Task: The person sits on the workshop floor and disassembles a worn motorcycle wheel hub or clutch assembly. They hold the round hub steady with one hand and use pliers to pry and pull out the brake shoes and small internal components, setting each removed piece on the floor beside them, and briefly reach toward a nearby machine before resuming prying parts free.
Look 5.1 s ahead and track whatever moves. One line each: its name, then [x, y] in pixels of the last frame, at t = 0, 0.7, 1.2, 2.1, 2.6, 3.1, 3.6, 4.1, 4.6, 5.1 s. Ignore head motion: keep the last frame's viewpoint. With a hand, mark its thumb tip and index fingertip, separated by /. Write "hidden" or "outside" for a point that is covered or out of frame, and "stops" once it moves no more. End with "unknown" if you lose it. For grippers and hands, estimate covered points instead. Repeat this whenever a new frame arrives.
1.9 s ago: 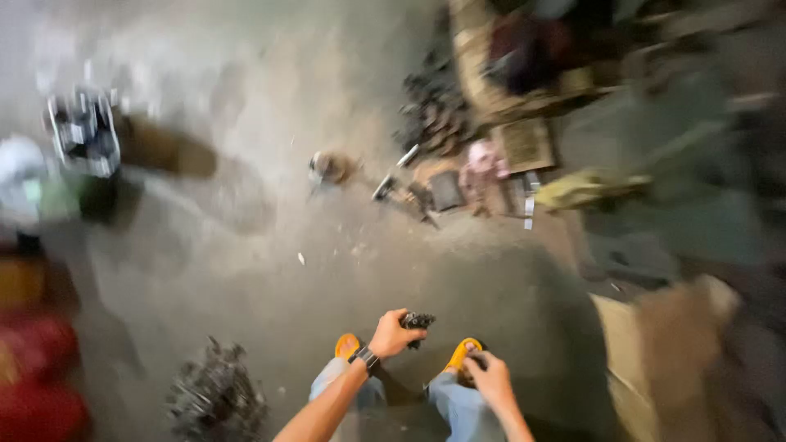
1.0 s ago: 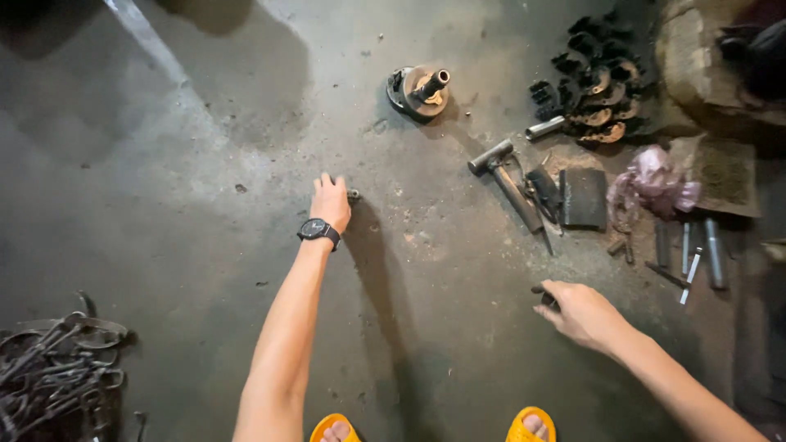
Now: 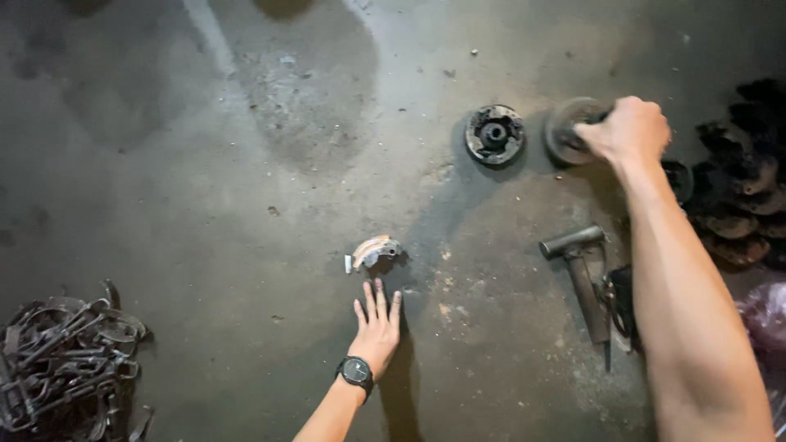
clutch drum with upright shaft: [577, 131] [590, 148] stops
round clutch hub assembly: [495, 135] [462, 292] [470, 316] [496, 356] [474, 381] [471, 352] [481, 341] [487, 350] [499, 343] [485, 339]
pick tool with wide black handle: [621, 301] [621, 301] [621, 301] outside [611, 428] outside outside [554, 440] outside [559, 418]
left hand: [379, 337]/[392, 293] [377, 330]/[389, 289] [422, 341]/[421, 303] [503, 392]/[494, 318] [486, 413]/[473, 341] [489, 385]/[458, 325] [473, 377]/[475, 318] [480, 386]/[485, 329] [495, 373]/[492, 331] [486, 381]/[485, 378]
right hand: [580, 129]/[615, 130] [451, 327]/[462, 254] [628, 246]/[639, 244] [674, 253]/[677, 238] [551, 369]/[548, 362] [524, 385]/[522, 362] [511, 402]/[507, 380] [512, 399]/[497, 377] [516, 371]/[513, 368] [515, 367]/[520, 360]

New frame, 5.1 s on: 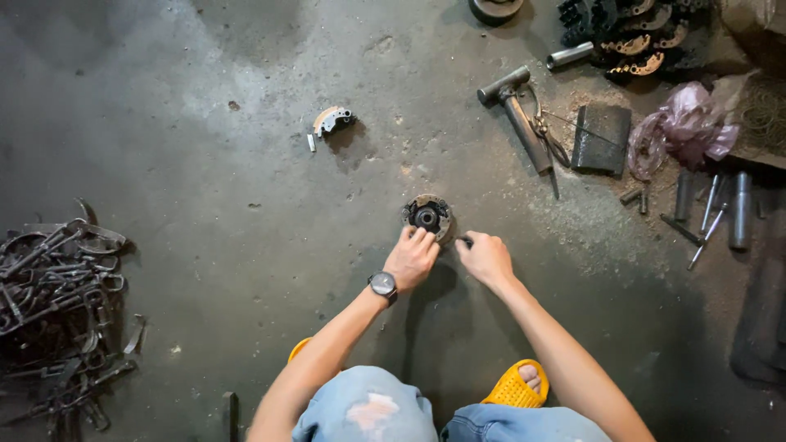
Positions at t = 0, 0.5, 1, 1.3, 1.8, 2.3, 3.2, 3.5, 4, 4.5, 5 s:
round clutch hub assembly: [427, 217] [425, 215] [425, 206] [427, 206] [432, 206] [430, 198] [433, 200] stops
left hand: [429, 253]/[428, 251] [441, 234]/[413, 187] [418, 242]/[412, 185] [424, 232]/[417, 186] [429, 236]/[425, 189] [426, 225]/[424, 203] [393, 203]/[389, 183] [435, 226]/[431, 172] [433, 238]/[426, 183] [440, 232]/[431, 191] [439, 225]/[436, 198]
right hand: [458, 243]/[465, 239] [452, 247]/[458, 238] [447, 245]/[443, 229] [446, 246]/[443, 229] [459, 248]/[443, 231] [456, 233]/[449, 230] [466, 238]/[468, 234] [463, 241]/[465, 232] [455, 241]/[452, 226] [467, 248]/[456, 233] [462, 237]/[457, 238]

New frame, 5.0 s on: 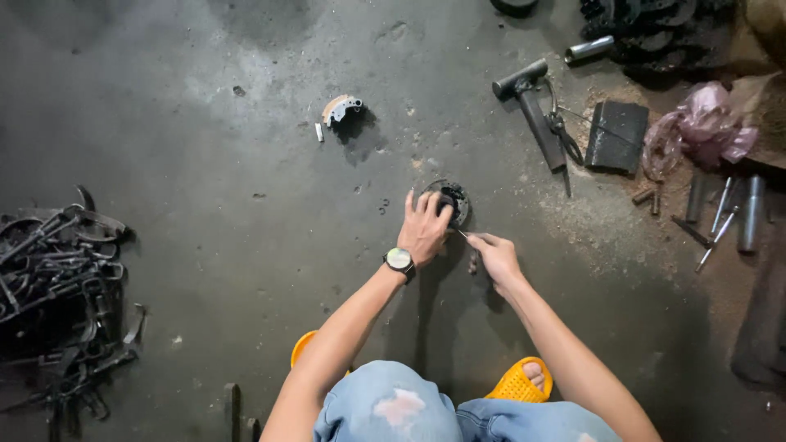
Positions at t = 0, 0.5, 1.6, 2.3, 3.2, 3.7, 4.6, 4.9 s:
round clutch hub assembly: [446, 205] [444, 190] stops
pick tool with wide black handle: [478, 252] [482, 190] [503, 210] stops
long-nose steel pliers: [555, 120] [555, 120] [578, 83] [633, 77] [472, 226] [468, 220] [457, 200] [461, 210]
left hand: [448, 228]/[445, 200] [424, 215]/[423, 209] [401, 187]/[398, 171] [402, 192]/[401, 176] [439, 219]/[428, 162] stops
right hand: [471, 239]/[466, 239] [472, 195]/[485, 180] [557, 111]/[568, 104] [634, 89]/[632, 92] [476, 246]/[476, 255] [473, 238]/[484, 243] [473, 218]/[473, 216] [484, 228]/[486, 228]

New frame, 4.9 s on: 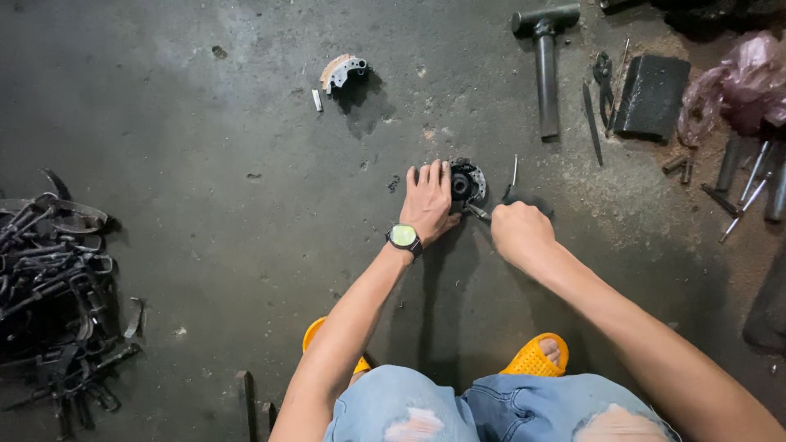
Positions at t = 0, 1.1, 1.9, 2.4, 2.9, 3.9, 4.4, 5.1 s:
long-nose steel pliers: [483, 215] [481, 226] [494, 246] [484, 222] [471, 213] [476, 195] [485, 218] [475, 206]
left hand: [457, 219]/[444, 161] [453, 214]/[441, 164] [440, 216]/[441, 158] [445, 214]/[437, 155] [452, 214]/[439, 157] [455, 216]/[438, 156] [459, 210]/[443, 154] [456, 202]/[442, 154]
right hand: [504, 229]/[506, 228] [484, 242]/[494, 245] [489, 258]/[487, 267] [489, 238]/[497, 239] [485, 222]/[488, 224] [485, 214]/[500, 213] [493, 237]/[506, 236] [489, 226]/[494, 230]

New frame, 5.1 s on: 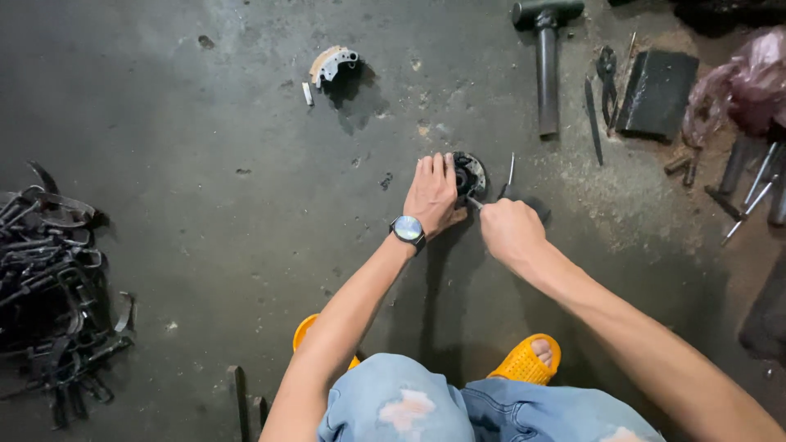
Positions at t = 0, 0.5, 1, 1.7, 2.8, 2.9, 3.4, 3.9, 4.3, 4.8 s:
round clutch hub assembly: [462, 178] [464, 200] [456, 208] [450, 212] [455, 222] [459, 227] [452, 237] [441, 239] stops
pick tool with wide black handle: [528, 206] [528, 206] [528, 206] [528, 206] [528, 206] [528, 206] [528, 206] [528, 206] [585, 252] [618, 263]
long-nose steel pliers: [479, 205] [506, 236] [504, 269] [476, 242] [502, 267] [548, 264] [614, 144] stops
left hand: [459, 201]/[447, 152] [451, 218]/[445, 161] [451, 228]/[445, 166] [453, 230]/[438, 171] [449, 236]/[433, 175] [447, 243]/[435, 180] [439, 230]/[441, 182] [443, 227]/[439, 180] [442, 229]/[438, 179] [444, 238]/[440, 187]
right hand: [492, 226]/[497, 230] [504, 245]/[497, 252] [497, 268]/[496, 271] [496, 243]/[500, 244] [496, 258]/[483, 255] [530, 246]/[526, 249] [458, 202]/[480, 189] [461, 195]/[480, 186] [513, 199]/[526, 187] [461, 209]/[479, 198]

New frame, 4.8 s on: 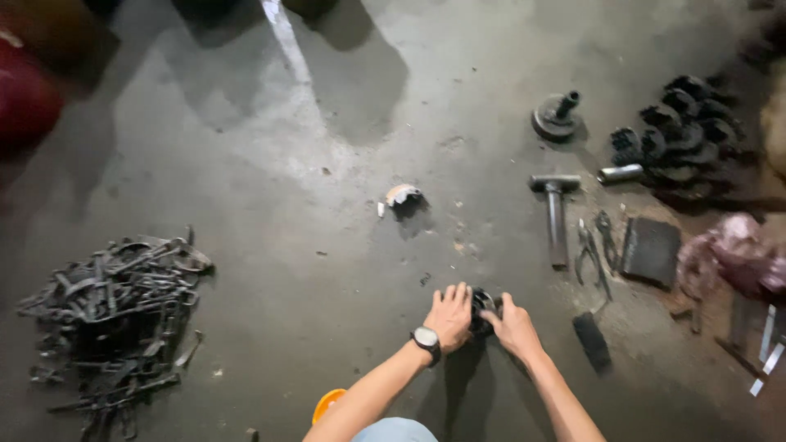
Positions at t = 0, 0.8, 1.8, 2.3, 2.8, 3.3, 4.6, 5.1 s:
round clutch hub assembly: [479, 312] [491, 307] [490, 302] [522, 301] [522, 301] [522, 301] [493, 307] [497, 312]
worn gray curved clutch shoe: hidden hidden [486, 320] [479, 305] [422, 313] [402, 285] [382, 283] [382, 283]
small dark clutch spring: hidden hidden hidden hidden hidden [442, 292] [429, 280] [429, 280]
left hand: [468, 335]/[468, 289] [463, 343]/[464, 299] [463, 338]/[458, 293] [474, 322]/[471, 305] [430, 319]/[431, 309] [428, 311]/[431, 292] [466, 326]/[467, 315] [462, 328]/[464, 318]
right hand: [483, 312]/[499, 306] [480, 314]/[493, 306] [488, 334]/[488, 312] [477, 314]/[475, 301] [439, 316]/[437, 310] [458, 294]/[451, 277] [501, 312]/[522, 309] [484, 335]/[492, 319]

